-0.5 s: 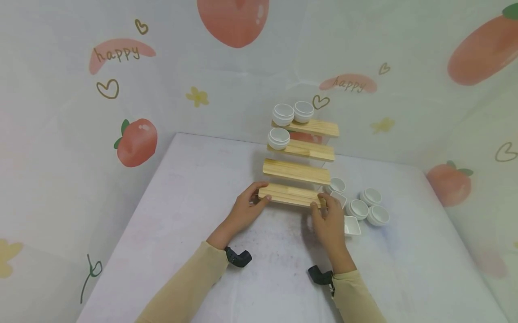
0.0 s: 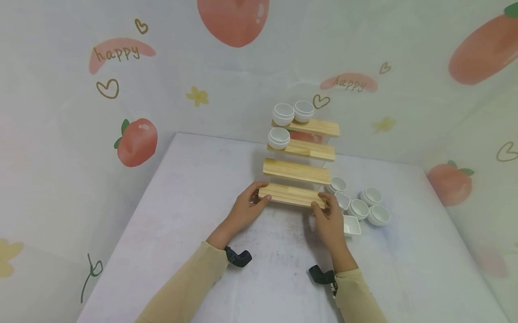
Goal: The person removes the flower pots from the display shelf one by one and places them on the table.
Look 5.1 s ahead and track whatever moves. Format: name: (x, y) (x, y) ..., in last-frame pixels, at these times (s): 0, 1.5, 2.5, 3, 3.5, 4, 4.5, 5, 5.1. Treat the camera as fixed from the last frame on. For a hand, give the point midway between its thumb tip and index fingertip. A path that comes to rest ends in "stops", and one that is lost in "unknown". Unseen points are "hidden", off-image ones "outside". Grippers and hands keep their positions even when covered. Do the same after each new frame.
round white flower pot: (278, 138) (278, 138) (279, 139) (278, 138) (275, 138) (272, 138) (267, 138) (264, 141) (264, 141)
left hand: (268, 191) (262, 145) (279, 137) (278, 138) (275, 138) (271, 137) (267, 138) (263, 140) (263, 141)

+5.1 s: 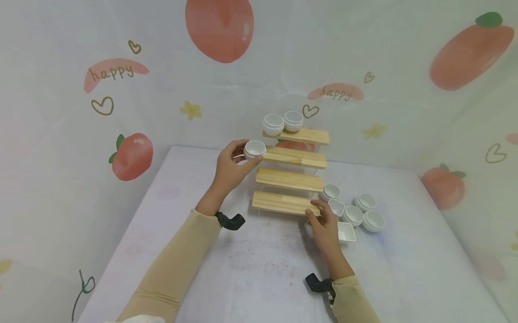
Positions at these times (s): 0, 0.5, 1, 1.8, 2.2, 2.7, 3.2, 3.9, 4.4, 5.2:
round white flower pot: (255, 150) (252, 152) (250, 155) (246, 160) (244, 163) (241, 168) (238, 173) (238, 180) (238, 186) (239, 188)
left hand: (253, 150) (250, 152) (249, 154) (244, 160) (242, 163) (239, 168) (237, 173) (235, 181) (235, 187) (236, 189)

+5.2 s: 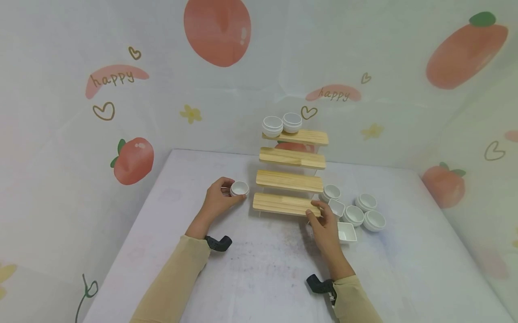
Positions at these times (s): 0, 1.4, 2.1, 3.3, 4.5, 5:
left hand: (236, 191) (247, 163) (258, 139) (270, 124) (270, 125) (265, 125)

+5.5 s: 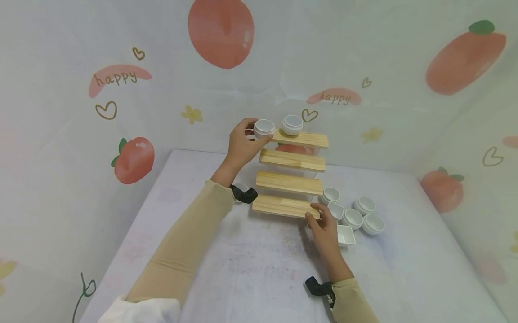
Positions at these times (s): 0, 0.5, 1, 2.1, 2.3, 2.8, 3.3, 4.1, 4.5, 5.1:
round white flower pot: (264, 129) (261, 129) (258, 131) (251, 137) (250, 139) (246, 142) (242, 147) (236, 154) (233, 160) (227, 164)
left hand: (263, 127) (260, 128) (256, 130) (250, 136) (249, 137) (244, 142) (240, 146) (234, 153) (230, 159) (225, 165)

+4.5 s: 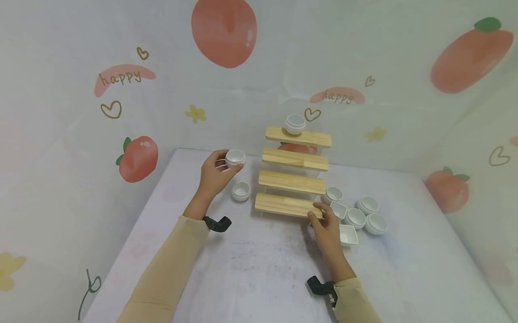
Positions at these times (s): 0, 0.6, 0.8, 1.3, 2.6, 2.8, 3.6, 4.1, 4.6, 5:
round white flower pot: (236, 159) (229, 163) (228, 166) (225, 173) (224, 185) stops
left hand: (233, 158) (227, 164) (226, 166) (222, 174) (219, 186) (219, 187) (220, 184) (236, 152) (271, 123) (287, 112)

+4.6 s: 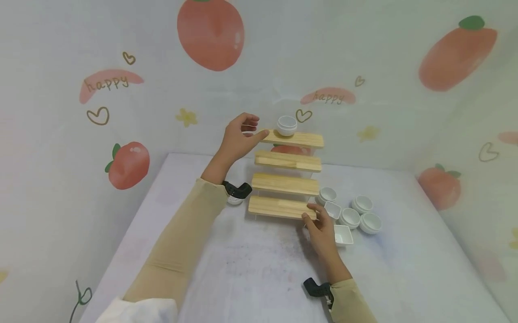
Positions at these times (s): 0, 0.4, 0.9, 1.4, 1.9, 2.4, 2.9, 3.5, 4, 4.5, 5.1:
round white flower pot: (287, 126) (287, 126) (287, 126) (286, 126) (287, 125) (282, 122) (275, 124) (268, 131) (262, 137) (253, 146) (238, 162)
left hand: (261, 125) (278, 114) (284, 117) (286, 122) (285, 123) (281, 122) (274, 122) (267, 130) (260, 136) (251, 147) (235, 163)

